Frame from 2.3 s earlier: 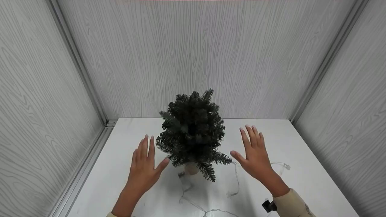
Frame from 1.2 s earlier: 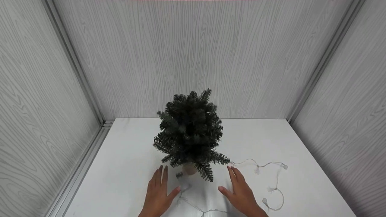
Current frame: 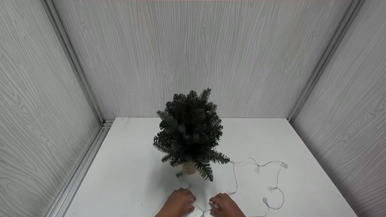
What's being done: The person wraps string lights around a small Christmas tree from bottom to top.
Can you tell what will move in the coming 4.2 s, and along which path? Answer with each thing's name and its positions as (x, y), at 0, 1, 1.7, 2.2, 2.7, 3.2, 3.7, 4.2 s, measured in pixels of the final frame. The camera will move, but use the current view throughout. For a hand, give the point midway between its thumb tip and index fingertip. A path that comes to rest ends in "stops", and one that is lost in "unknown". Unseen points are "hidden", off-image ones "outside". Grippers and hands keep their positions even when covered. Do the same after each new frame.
white string lights: (265, 202) (265, 202) (254, 200) (247, 201) (244, 197) (249, 207) (232, 200) (234, 194)
left hand: (191, 201) (189, 198) (172, 184) (162, 171) (155, 162) (155, 153) (161, 151) (166, 155)

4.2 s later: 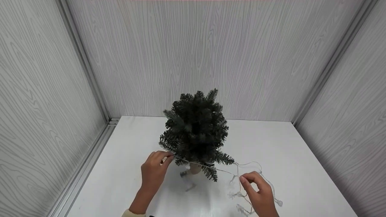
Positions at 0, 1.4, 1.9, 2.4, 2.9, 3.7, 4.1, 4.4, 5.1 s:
white string lights: (239, 194) (246, 186) (245, 184) (246, 183) (243, 184) (254, 178) (257, 177) (259, 177) (263, 174)
left hand: (171, 153) (189, 159) (225, 163) (233, 161) (234, 163) (232, 161) stops
right hand: (237, 175) (239, 162) (237, 161) (237, 163) (236, 164) (251, 167) (254, 170) (255, 171) (261, 172)

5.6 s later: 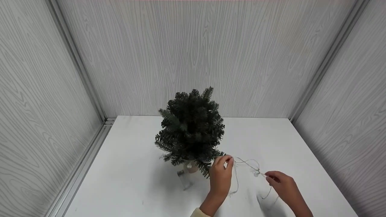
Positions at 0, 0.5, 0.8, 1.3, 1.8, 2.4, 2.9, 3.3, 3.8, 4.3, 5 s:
white string lights: (262, 174) (266, 166) (265, 153) (251, 136) (243, 131) (241, 132) (241, 132) (239, 133) (242, 130) (245, 132) (248, 127)
left hand: (231, 156) (230, 154) (228, 151) (228, 149) (232, 141) (228, 143) (230, 139) (232, 137) (240, 128) (242, 126) (241, 120)
right hand: (263, 173) (270, 164) (269, 151) (253, 134) (243, 129) (240, 129) (239, 130) (239, 130) (240, 128) (245, 130) (251, 138)

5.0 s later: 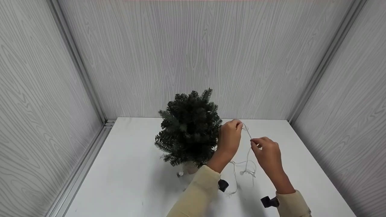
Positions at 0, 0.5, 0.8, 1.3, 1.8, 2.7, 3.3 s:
white string lights: (246, 127) (246, 125) (247, 123) (247, 121) (253, 119) (251, 117) hidden
left hand: (240, 121) (240, 119) (240, 117) (239, 116) (238, 117) (249, 111) unknown
right hand: (249, 139) (252, 139) (253, 139) (259, 136) (256, 127) (247, 115) unknown

